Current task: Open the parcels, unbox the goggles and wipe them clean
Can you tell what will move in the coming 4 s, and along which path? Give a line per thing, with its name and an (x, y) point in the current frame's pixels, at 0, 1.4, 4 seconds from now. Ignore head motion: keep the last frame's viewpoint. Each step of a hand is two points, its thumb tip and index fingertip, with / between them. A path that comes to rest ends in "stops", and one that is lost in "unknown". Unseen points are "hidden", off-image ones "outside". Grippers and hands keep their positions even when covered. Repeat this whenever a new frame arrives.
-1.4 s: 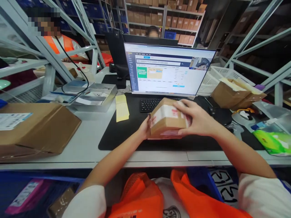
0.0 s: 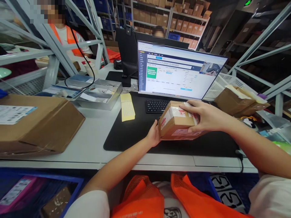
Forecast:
small taped cardboard box: (178, 121) (185, 118) (219, 102)
left hand: (157, 120)/(168, 121) (155, 121)/(168, 122) (160, 122)/(160, 119)
right hand: (188, 130)/(181, 104) (191, 127)/(182, 101) (231, 114)/(211, 105)

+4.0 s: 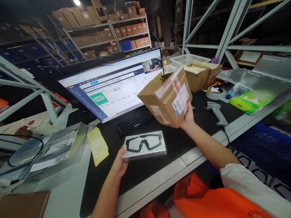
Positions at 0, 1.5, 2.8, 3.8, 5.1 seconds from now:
small taped cardboard box: (167, 98) (5, 207) outside stops
silver goggles box: (145, 145) (143, 150) (145, 142) (117, 121) (103, 111)
left hand: (128, 147)/(130, 142) (64, 204)/outside (115, 158)/(119, 123) (111, 144)/(77, 134) (90, 137)/(78, 124)
right hand: (183, 104)/(168, 100) (159, 144)/(153, 129) (164, 170)/(163, 149) (116, 139)/(128, 114) (118, 97)/(121, 98)

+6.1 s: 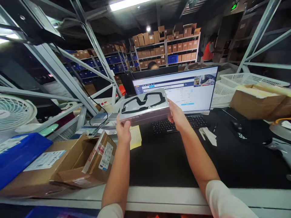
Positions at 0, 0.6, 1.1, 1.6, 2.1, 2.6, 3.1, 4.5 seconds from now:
silver goggles box: (144, 107) (139, 109) (143, 110) (130, 106) (130, 109) (149, 130) (133, 109) (130, 111)
left hand: (128, 120)/(126, 114) (119, 113)/(126, 113) (111, 118)/(127, 111) (139, 120)/(120, 110) (128, 122)/(118, 108) (139, 147)/(138, 119) (138, 123)/(135, 113) (129, 119)/(124, 111)
right hand: (169, 100)/(164, 100) (157, 118)/(161, 111) (165, 111)/(170, 94) (151, 114)/(145, 111) (152, 115)/(150, 109) (160, 135)/(159, 104) (143, 121)/(155, 110) (137, 128)/(145, 115)

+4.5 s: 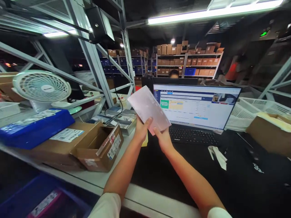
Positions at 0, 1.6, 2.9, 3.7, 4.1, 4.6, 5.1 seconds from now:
silver goggles box: (149, 110) (184, 140) (187, 157) (180, 159) stops
black computer mouse: (251, 154) (251, 154) (251, 154) (258, 154) (253, 151) stops
left hand: (148, 117)/(143, 110) (178, 155)/(172, 129) (186, 175)/(192, 149) (197, 180)/(200, 162) (195, 181)/(200, 161) stops
right hand: (154, 127)/(160, 118) outside (290, 185)/outside (250, 148)/(258, 148) (247, 150)/(252, 147) stops

